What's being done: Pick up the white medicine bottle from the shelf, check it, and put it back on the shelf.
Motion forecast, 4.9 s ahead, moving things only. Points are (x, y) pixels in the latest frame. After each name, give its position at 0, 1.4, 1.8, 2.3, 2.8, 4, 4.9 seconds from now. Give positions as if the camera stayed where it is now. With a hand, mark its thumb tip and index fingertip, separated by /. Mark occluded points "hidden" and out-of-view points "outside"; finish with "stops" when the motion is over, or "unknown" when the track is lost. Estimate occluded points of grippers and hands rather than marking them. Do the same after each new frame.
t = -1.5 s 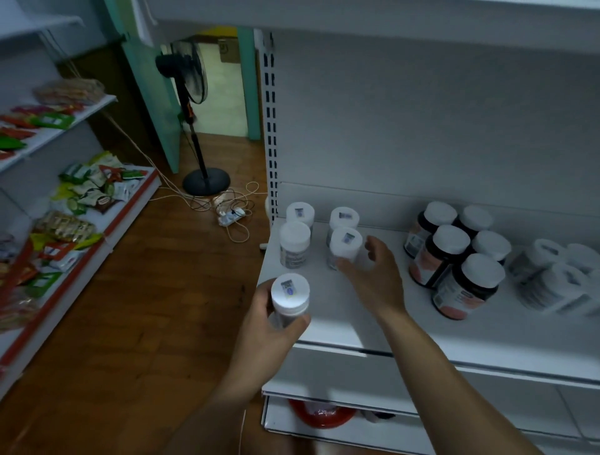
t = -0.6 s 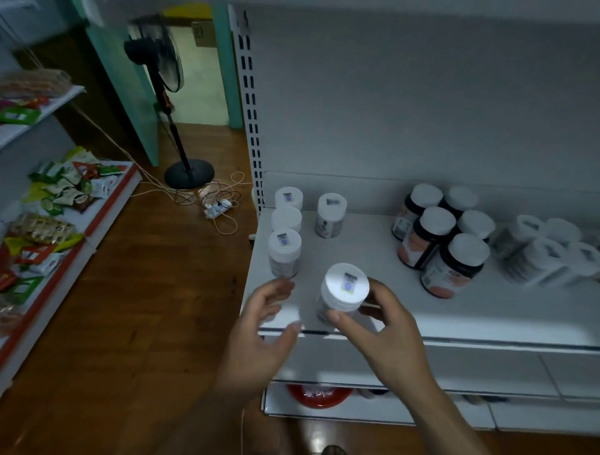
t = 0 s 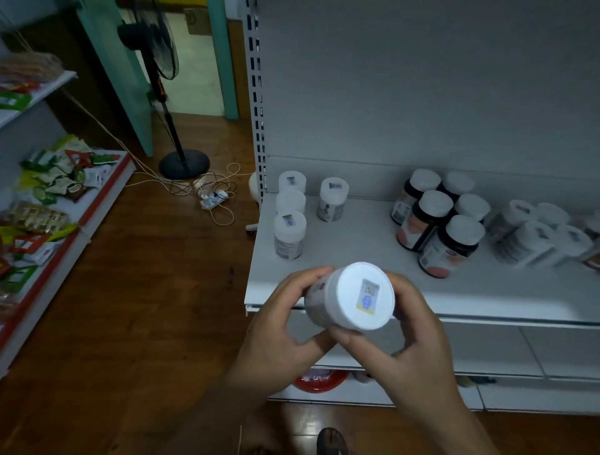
white medicine bottle: (350, 297) (355, 338) (400, 308) (407, 296) (378, 295) (397, 266) (344, 265)
left hand: (348, 331)/(336, 270) (332, 360)/(337, 307) (374, 294)/(389, 293) (396, 303)/(388, 276) (374, 300)/(357, 270) (367, 266)/(376, 265) (360, 282)/(338, 252)
right hand: (336, 333)/(358, 274) (370, 368)/(381, 291) (412, 343)/(420, 263) (411, 311)/(407, 270) (386, 305)/(386, 269) (410, 271)/(401, 243) (328, 208)/(341, 188)

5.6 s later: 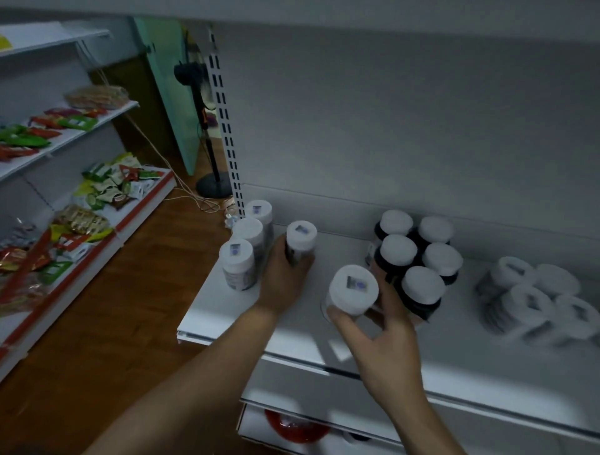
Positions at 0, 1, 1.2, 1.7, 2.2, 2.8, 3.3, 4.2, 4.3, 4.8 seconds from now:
white medicine bottle: (351, 295) (321, 429) (363, 435) outside outside outside outside (378, 408) (393, 391) (413, 372)
left hand: (311, 257)/(303, 241) (326, 454)/(331, 369) outside/(349, 380) outside/(497, 398) outside/(548, 414) outside/(462, 397) outside/(430, 395) (356, 404)/(350, 351) (365, 422)/(354, 333) (399, 395)/(381, 330)
right hand: (329, 309)/(354, 274) (284, 453)/(326, 380) outside/(398, 402) (496, 417)/(426, 402) (579, 440)/(517, 388) outside/(512, 428) outside/(481, 404) (399, 436)/(403, 361) (426, 412)/(412, 351) (440, 387)/(428, 328)

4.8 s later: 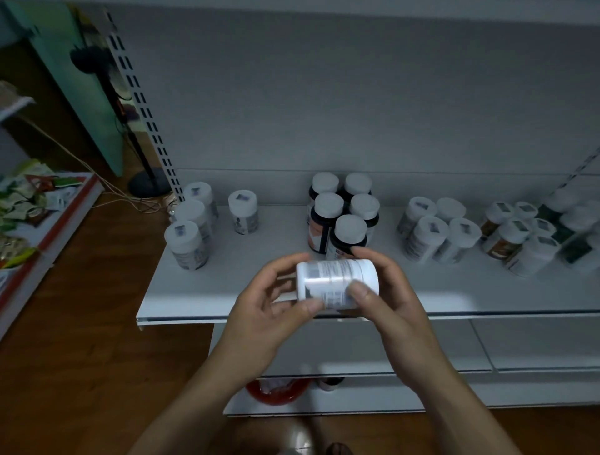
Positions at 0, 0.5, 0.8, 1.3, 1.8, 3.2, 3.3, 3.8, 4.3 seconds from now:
white medicine bottle: (337, 283) (331, 280) (336, 276) (298, 279) (282, 279) (250, 233) stops
brown medicine bottle with white cap: (347, 238) (347, 238) (347, 238) (347, 238) (345, 247) (353, 310) (352, 303) (342, 321) (372, 336)
left hand: (328, 302)/(312, 262) (304, 285)/(311, 275) (308, 281)/(320, 274) (313, 298)/(293, 261) (296, 298)/(277, 265) (351, 339)/(339, 273) (348, 342)/(335, 278) (368, 359)/(333, 268) (407, 377)/(371, 279)
right hand: (355, 287)/(348, 252) (345, 293)/(346, 251) (339, 279)/(344, 248) (349, 256)/(361, 241) (332, 262)/(349, 244) (328, 341)/(354, 283) (332, 342)/(365, 281) (386, 289)/(334, 296) (379, 308)/(349, 317)

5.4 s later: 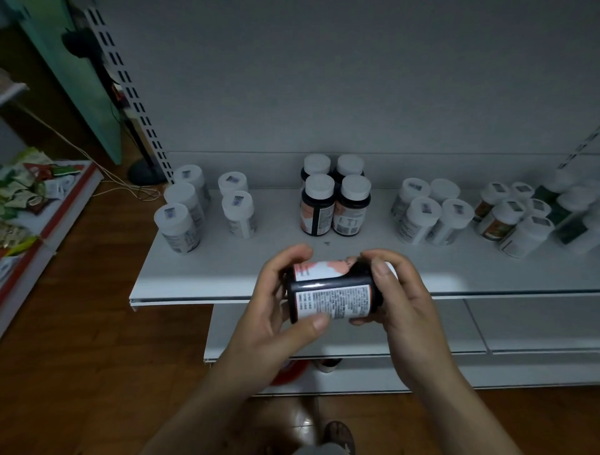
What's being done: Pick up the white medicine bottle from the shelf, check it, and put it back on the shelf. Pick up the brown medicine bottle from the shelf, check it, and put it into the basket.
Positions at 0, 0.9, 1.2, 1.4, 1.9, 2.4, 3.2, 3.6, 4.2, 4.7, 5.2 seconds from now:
brown medicine bottle with white cap: (337, 290) (338, 281) (335, 282) (334, 286) (346, 297) (350, 287) outside outside outside outside outside
left hand: (325, 314)/(314, 255) (314, 289)/(310, 261) (315, 300)/(309, 256) (313, 289)/(309, 254) (315, 278)/(330, 276) (318, 277)/(333, 273) outside outside outside outside outside
right hand: (372, 261)/(358, 258) (375, 265)/(366, 239) (380, 263)/(363, 244) (379, 267)/(362, 245) (348, 279)/(359, 248) (354, 282)/(371, 246) outside outside unknown

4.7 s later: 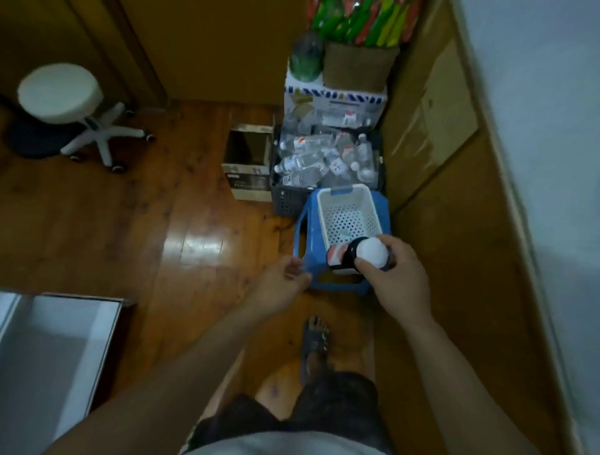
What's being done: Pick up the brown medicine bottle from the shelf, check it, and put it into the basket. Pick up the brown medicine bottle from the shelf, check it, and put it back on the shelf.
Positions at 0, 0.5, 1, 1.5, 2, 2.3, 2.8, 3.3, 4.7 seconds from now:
brown medicine bottle with white cap: (356, 255) (345, 224) (333, 223) hidden hidden hidden hidden hidden hidden
left hand: (310, 272)/(305, 262) (331, 224)/(325, 221) (288, 237)/(284, 234) outside unknown
right hand: (358, 258)/(376, 235) (347, 228)/(348, 214) (325, 221)/(327, 204) outside unknown

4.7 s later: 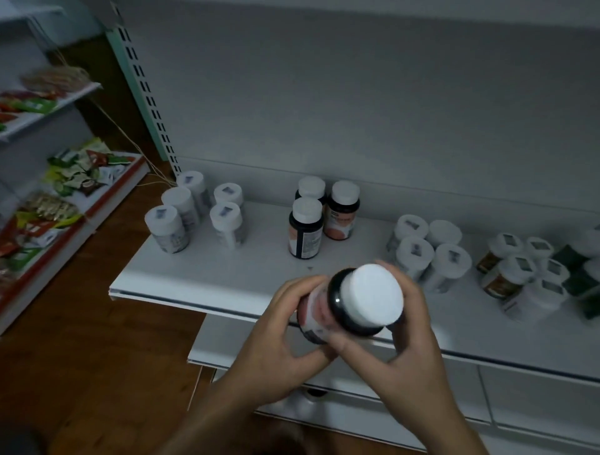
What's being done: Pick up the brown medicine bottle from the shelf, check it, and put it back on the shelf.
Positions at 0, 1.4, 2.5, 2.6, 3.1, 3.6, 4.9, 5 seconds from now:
brown medicine bottle with white cap: (349, 303) (308, 302) (315, 302) (315, 300) (321, 278) (324, 263) (257, 278) (259, 270)
left hand: (341, 340)/(328, 278) (261, 350)/(260, 276) (265, 326)/(274, 262) (262, 327)/(274, 271) (277, 277)/(291, 255) (292, 268)/(303, 252) (270, 304)/(249, 262) (271, 294)/(253, 254)
right hand: (330, 342)/(368, 264) (311, 315)/(323, 262) (306, 306)/(319, 271) (306, 306)/(326, 261) (318, 277)/(339, 231) (322, 264)/(339, 230) (287, 228)/(308, 212) (290, 231)/(314, 214)

